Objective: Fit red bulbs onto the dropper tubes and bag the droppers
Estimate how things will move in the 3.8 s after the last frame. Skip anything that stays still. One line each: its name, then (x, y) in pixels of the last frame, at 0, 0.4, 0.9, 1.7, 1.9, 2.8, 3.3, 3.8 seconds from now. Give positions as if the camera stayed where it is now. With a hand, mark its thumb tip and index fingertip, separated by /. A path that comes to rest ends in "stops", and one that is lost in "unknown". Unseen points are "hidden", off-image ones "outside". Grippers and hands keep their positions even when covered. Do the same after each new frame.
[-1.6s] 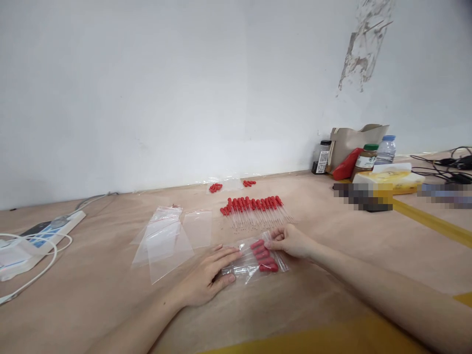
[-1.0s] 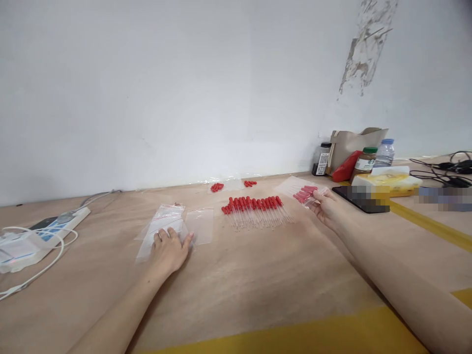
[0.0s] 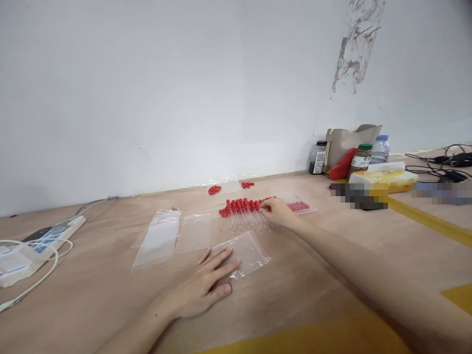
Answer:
clear zip bag: (243, 256) (247, 259) (247, 261) (250, 260) (250, 260) (251, 258) (251, 259) (256, 253)
dropper with red bulb: hidden (248, 201) (282, 223) (280, 233) (280, 234) (262, 247) (252, 257) (253, 253)
left hand: (230, 288)/(241, 261) (230, 285)/(246, 272) (227, 278)/(236, 259) (228, 277)/(236, 256) (228, 277)/(236, 257) (235, 275)/(242, 253) (238, 274)/(246, 252) (230, 271)/(237, 255)
right hand: (263, 211)/(261, 214) (245, 201)/(244, 204) (287, 205)/(291, 205) (286, 216)/(289, 216) (285, 216)/(288, 215) (269, 250)/(272, 245) (262, 258)/(258, 258) (272, 241)/(272, 245)

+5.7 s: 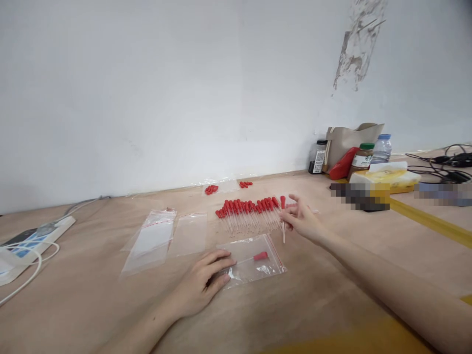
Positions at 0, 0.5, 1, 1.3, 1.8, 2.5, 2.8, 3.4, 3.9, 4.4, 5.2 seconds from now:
dropper with red bulb: (283, 216) (277, 231) (261, 250) (257, 253) (253, 259) stops
dropper with red bulb: hidden hidden hidden hidden hidden (262, 209) (287, 216) (265, 248) (250, 254) stops
left hand: (228, 276)/(238, 263) (228, 276)/(237, 258) (228, 276)/(235, 255) (229, 276)/(236, 255) (228, 276)/(238, 263) (229, 275)/(239, 263) (228, 276)/(239, 262) (228, 276)/(236, 253) (230, 275)/(238, 259) stops
right hand: (280, 213)/(286, 196) (277, 225)/(282, 224) (270, 252)/(267, 245) (270, 250)/(268, 249) (273, 218)/(275, 220) (260, 196)/(260, 199) (294, 194)/(297, 197) (273, 245)/(274, 241) (266, 239)/(266, 245) (281, 219)/(282, 223) (263, 193)/(264, 197)

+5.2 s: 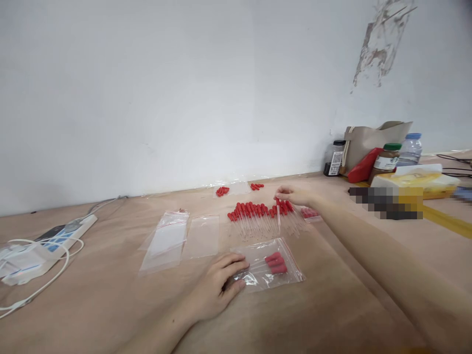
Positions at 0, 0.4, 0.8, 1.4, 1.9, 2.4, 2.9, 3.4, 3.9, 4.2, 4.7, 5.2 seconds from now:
clear zip bag: (268, 265) (274, 277) (276, 275) (280, 277) (277, 274) (271, 277) (265, 280) (273, 278) (275, 275) (275, 277) (277, 274) (293, 278)
dropper with red bulb: (278, 211) (304, 230) (292, 235) (277, 251) (262, 256) (262, 255) (261, 255) (260, 253) (260, 252) (260, 253) hidden hidden
dropper with red bulb: hidden hidden hidden hidden hidden hidden (281, 212) (303, 226) (283, 242) (276, 248) (264, 256) hidden
left hand: (243, 281)/(252, 264) (243, 281)/(253, 266) (243, 280)/(253, 265) (244, 280)/(252, 260) (243, 280)/(253, 263) (244, 282)/(253, 267) (243, 282)/(253, 267) (243, 281)/(253, 264) (243, 281)/(252, 264) (243, 280)/(252, 263) (242, 279)/(249, 256) (238, 272)/(244, 253)
right hand: (276, 195)/(277, 199) (315, 210)/(316, 216) (302, 220)/(306, 224) (287, 246)/(289, 247) (290, 240)/(289, 239) (276, 215)/(276, 215) (272, 212)/(273, 206) (300, 221)/(309, 209) (291, 233)/(291, 234) (285, 245)/(287, 240) (283, 235)/(285, 233) (284, 241)/(287, 242)

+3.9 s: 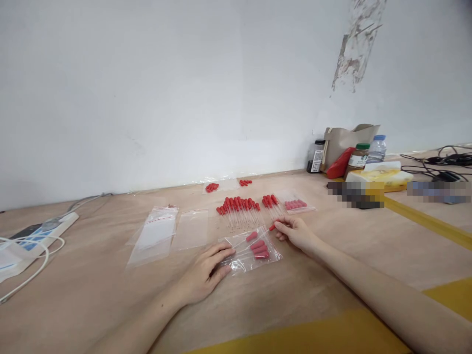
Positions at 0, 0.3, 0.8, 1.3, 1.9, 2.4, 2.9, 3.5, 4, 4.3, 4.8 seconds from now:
clear zip bag: (251, 250) (252, 251) (253, 249) (261, 246) (295, 198) stops
clear zip bag: (191, 229) (191, 229) (191, 229) (191, 229) (192, 226) (214, 219) (249, 258) (250, 254) stops
dropper with red bulb: (266, 232) (260, 238) (248, 244) hidden hidden hidden hidden hidden hidden hidden hidden
dropper with red bulb: hidden hidden hidden hidden hidden hidden (280, 201) (281, 202) (289, 221) (280, 227) (265, 246)
left hand: (229, 267)/(238, 252) (229, 266)/(237, 252) (228, 265)/(235, 245) (224, 259)/(231, 242) (199, 241)/(197, 234) (205, 247)/(216, 238) (226, 278)/(240, 263) (227, 276)/(240, 264) (225, 269)/(235, 252) stops
right hand: (273, 223)/(274, 224) (269, 234)/(270, 230) (266, 225)/(269, 224) (266, 230)/(269, 231) (302, 193)/(307, 197) (303, 203)/(305, 200) (278, 206)/(277, 202) (280, 199)/(279, 193) (290, 217)/(295, 206) (282, 223)/(286, 214) (273, 250)/(271, 241)

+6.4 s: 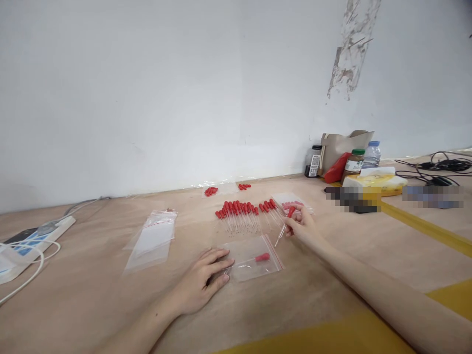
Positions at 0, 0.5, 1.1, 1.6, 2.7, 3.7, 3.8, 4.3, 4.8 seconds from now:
dropper with red bulb: (285, 225) (268, 246) (251, 256) stops
dropper with red bulb: hidden hidden hidden (264, 211) (281, 234) (252, 252) stops
dropper with red bulb: hidden hidden hidden hidden hidden hidden hidden (272, 206) (282, 213)
right hand: (283, 218)/(289, 206) (274, 247)/(278, 242) (272, 245)/(272, 243) (263, 210)/(264, 207) (279, 231)/(286, 219) (275, 237)/(272, 229) (280, 227)/(278, 224) (271, 211)/(270, 210) (280, 208)/(280, 192)

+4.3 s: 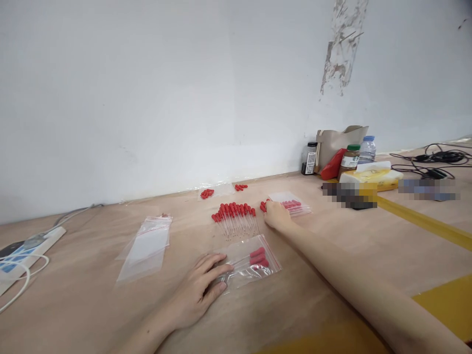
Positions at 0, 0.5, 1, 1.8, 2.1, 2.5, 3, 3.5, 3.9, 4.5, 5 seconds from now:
dropper with red bulb: (269, 206) (280, 214) (280, 228) (266, 244) (253, 254) (249, 256) stops
dropper with red bulb: hidden hidden hidden hidden hidden hidden (271, 208) (285, 216) (281, 227) (279, 232) (272, 241)
right hand: (269, 212)/(267, 211) (277, 209)/(277, 193) (278, 224)/(284, 213) (269, 247)/(271, 241) (267, 248)/(261, 235) (277, 223)/(274, 223) (268, 210)/(270, 211) (281, 218)/(287, 197) (278, 223)/(288, 213) (278, 224)/(288, 221) (274, 237)/(283, 232)

